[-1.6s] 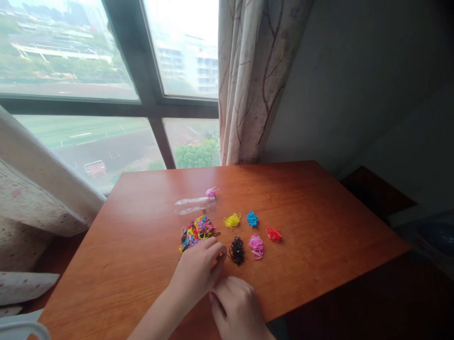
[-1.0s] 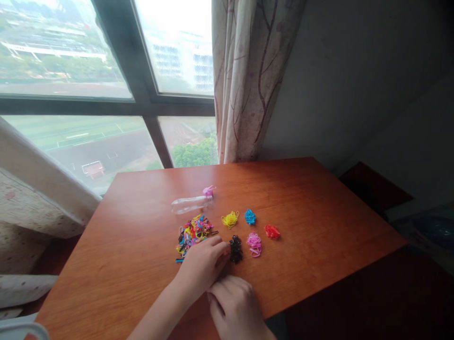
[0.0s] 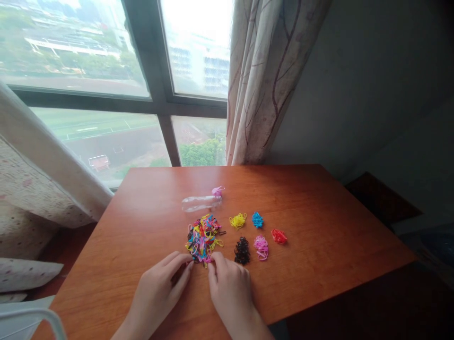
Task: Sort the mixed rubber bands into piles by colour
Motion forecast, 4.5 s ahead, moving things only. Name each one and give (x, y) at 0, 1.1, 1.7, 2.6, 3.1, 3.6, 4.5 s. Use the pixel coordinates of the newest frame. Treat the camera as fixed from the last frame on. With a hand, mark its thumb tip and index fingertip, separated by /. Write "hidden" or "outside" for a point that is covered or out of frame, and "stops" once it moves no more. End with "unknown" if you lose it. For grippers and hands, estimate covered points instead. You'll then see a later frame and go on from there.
pink rubber band: (209, 261) (267, 253) hidden hidden hidden hidden hidden
pink rubber band: hidden hidden hidden (193, 249) (245, 241) (264, 242) hidden
left hand: (191, 265)/(194, 263) (191, 265)/(194, 264) (188, 261)/(192, 255) (192, 256)/(193, 255) (240, 248)/(237, 253) (257, 249)/(257, 250) (188, 250)/(190, 248)
right hand: (215, 265)/(211, 266) (269, 255)/(266, 258) (221, 274)/(217, 286) (218, 277)/(213, 284) (220, 291)/(216, 301) (220, 290)/(217, 299) (213, 255)/(221, 230)

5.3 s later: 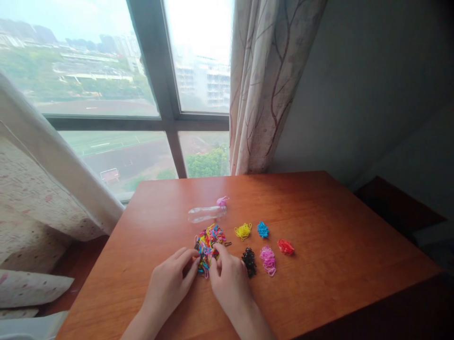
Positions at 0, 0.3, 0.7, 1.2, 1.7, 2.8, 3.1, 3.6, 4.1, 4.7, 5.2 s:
black rubber band: (228, 244) (223, 244) (218, 245) (258, 253) (252, 272) hidden hidden hidden hidden hidden hidden
yellow rubber band: hidden (213, 275) (213, 275) (213, 275) (213, 275) (214, 273) (216, 277) (233, 261) (248, 233) (246, 241) (246, 241)
left hand: (197, 260)/(200, 260) (197, 261)/(200, 261) (197, 261)/(200, 262) (196, 262)/(200, 262) (197, 261)/(200, 260) (196, 263)/(200, 261) (197, 262)/(200, 261) (196, 264)/(199, 262) (197, 265)/(200, 262) (192, 271)/(197, 271) (194, 272)/(198, 273)
right hand: (217, 259)/(213, 247) (227, 257)/(222, 248) (223, 246)/(219, 248) (259, 255)/(257, 260) (258, 273)/(254, 275) (220, 281)/(215, 285) (223, 279)/(219, 285) (242, 262)/(238, 267) (252, 235)/(248, 233) (221, 282)/(213, 284) (221, 282)/(215, 285)

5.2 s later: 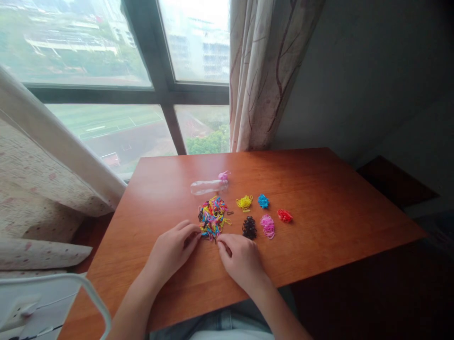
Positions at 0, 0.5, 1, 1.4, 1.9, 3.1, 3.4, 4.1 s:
blue rubber band: (203, 232) (202, 231) (217, 221) (261, 196) hidden hidden hidden hidden
pink rubber band: hidden hidden hidden hidden hidden (217, 240) (226, 241) (257, 226)
left hand: (198, 235)/(201, 236) (199, 233)/(201, 234) (210, 225)/(213, 226) (258, 200)/(258, 201) (246, 201)/(248, 201) (198, 230)/(202, 229) stops
right hand: (223, 243)/(217, 245) (223, 244)/(217, 246) (223, 243)/(217, 246) (224, 244)/(220, 248) (224, 243)/(217, 244) (222, 242)/(219, 246) (228, 242)/(225, 248) (257, 228)/(254, 231)

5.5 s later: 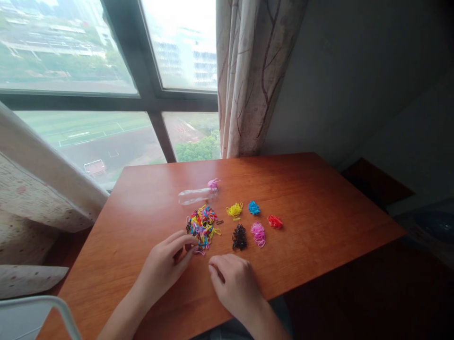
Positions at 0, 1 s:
black rubber band: (195, 246) (231, 244)
left hand: (193, 247)/(198, 249) (204, 232)/(208, 233)

